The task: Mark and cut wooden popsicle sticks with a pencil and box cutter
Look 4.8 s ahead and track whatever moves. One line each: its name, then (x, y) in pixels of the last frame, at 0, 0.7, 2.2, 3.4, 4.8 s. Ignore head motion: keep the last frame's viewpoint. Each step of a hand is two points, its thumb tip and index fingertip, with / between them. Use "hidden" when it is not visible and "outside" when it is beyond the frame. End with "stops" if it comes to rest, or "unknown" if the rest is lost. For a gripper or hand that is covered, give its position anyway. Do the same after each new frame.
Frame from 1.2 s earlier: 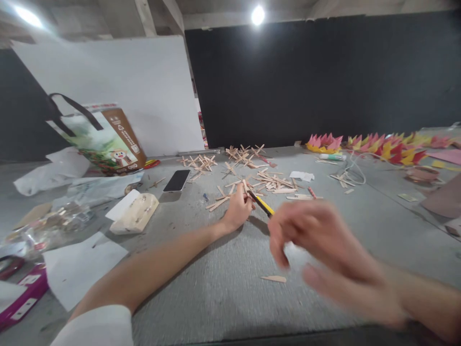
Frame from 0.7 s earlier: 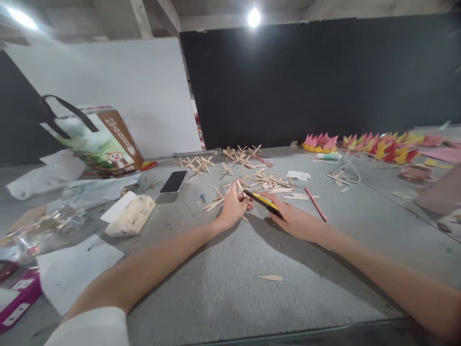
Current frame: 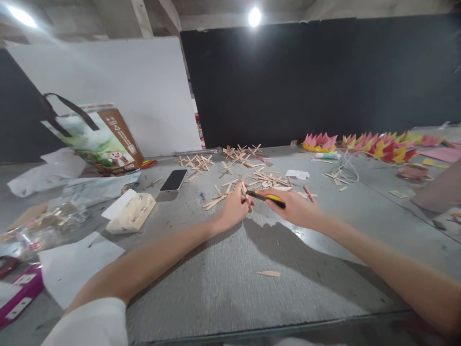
right hand: (268, 202)/(257, 195) (264, 207)/(253, 194) (262, 202)/(252, 193) (261, 198)/(252, 193) (260, 207)/(251, 197)

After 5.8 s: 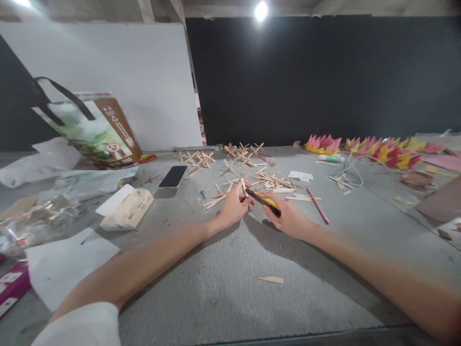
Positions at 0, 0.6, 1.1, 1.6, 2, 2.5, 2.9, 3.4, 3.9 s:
yellow and black box cutter: (264, 202) (264, 202) (266, 201) (266, 200) (267, 203) (270, 201) (269, 201) (268, 199) (274, 198)
wooden popsicle stick: (244, 187) (243, 188) (244, 188) (245, 189) (246, 190) (247, 190) (246, 192) (247, 191) (252, 196)
left hand: (251, 199)/(251, 189) (253, 198)/(251, 190) (253, 199)/(252, 191) (252, 199)/(252, 191) (253, 200)/(253, 192) (251, 202)/(252, 182) (252, 200)/(255, 185) (256, 198)/(252, 185) (261, 201)/(260, 184)
right hand: (264, 208)/(256, 198) (264, 208)/(255, 197) (266, 207)/(257, 197) (265, 205)/(257, 198) (265, 209)/(258, 199) (270, 206)/(261, 198) (271, 204)/(262, 196) (272, 202)/(263, 194) (279, 197)/(269, 196)

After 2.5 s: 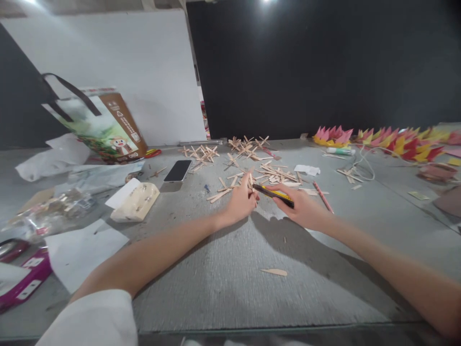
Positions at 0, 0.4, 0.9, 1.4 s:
left hand: (256, 195)/(257, 175) (256, 193)/(260, 179) (260, 192)/(257, 179) (266, 194)/(265, 178)
right hand: (275, 200)/(265, 192) (276, 198)/(267, 190) (277, 195)/(267, 188) (285, 190)/(274, 189)

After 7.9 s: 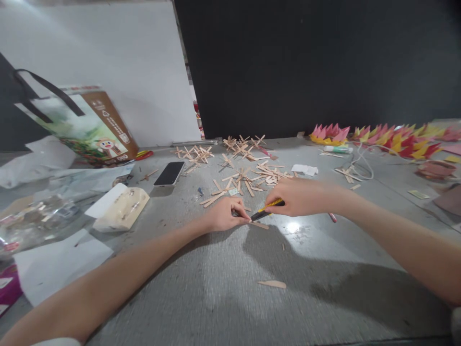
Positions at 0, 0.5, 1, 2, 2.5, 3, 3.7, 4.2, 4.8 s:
yellow and black box cutter: (267, 209) (266, 211) (265, 214) (256, 213) (257, 213) (264, 199) (258, 205) stops
wooden popsicle stick: (256, 224) (257, 224) (257, 224) (252, 224) (252, 224) (239, 190) stops
left hand: (250, 222)/(249, 223) (250, 222)/(250, 223) (248, 223)/(249, 221) (237, 205)/(241, 200) (237, 203)/(241, 199) (243, 198)/(240, 179) (245, 205)/(244, 191) (247, 205)/(244, 191) (247, 209)/(247, 194)

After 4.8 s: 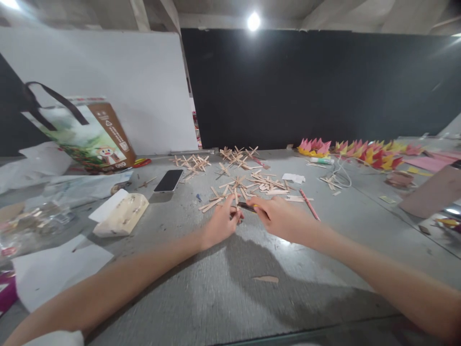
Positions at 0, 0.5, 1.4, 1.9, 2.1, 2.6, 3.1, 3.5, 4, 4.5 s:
left hand: (243, 212)/(242, 199) (242, 210)/(241, 197) (241, 209)/(237, 192) (238, 208)/(231, 183) (237, 209)/(237, 185) (238, 209)/(240, 190) (234, 208)/(241, 190) (234, 209)/(238, 191) (236, 210)/(233, 186) (235, 210)/(233, 187)
right hand: (259, 208)/(248, 206) (260, 215)/(247, 206) (256, 216)/(245, 205) (255, 212)/(244, 203) (256, 213)/(245, 204) (256, 218)/(244, 206) (254, 211)/(244, 205) (251, 217)/(242, 206) stops

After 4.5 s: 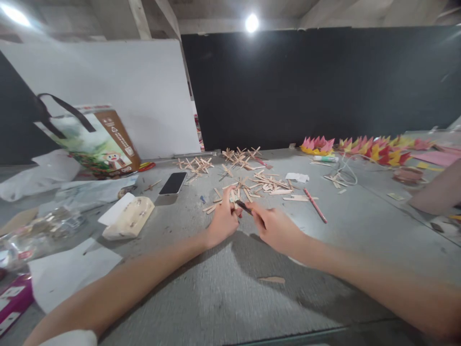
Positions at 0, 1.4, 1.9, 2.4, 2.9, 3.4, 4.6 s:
yellow and black box cutter: (249, 210) (247, 205) (260, 204) (279, 222) (276, 225) (276, 226) (291, 240)
wooden popsicle stick: (235, 201) (233, 200) (246, 206) (271, 234) (273, 235) (274, 235) (277, 246)
left hand: (239, 210)/(236, 188) (238, 210)/(234, 188) (250, 214)/(245, 191) (254, 221)/(257, 221) (261, 236)/(264, 237) (262, 236)/(261, 241) (263, 246)/(264, 253)
right hand: (255, 216)/(245, 207) (251, 208)/(243, 209) (267, 203)/(257, 203) (279, 221)/(297, 226) (280, 221)/(289, 225) (282, 222)/(294, 224) (296, 244)/(306, 248)

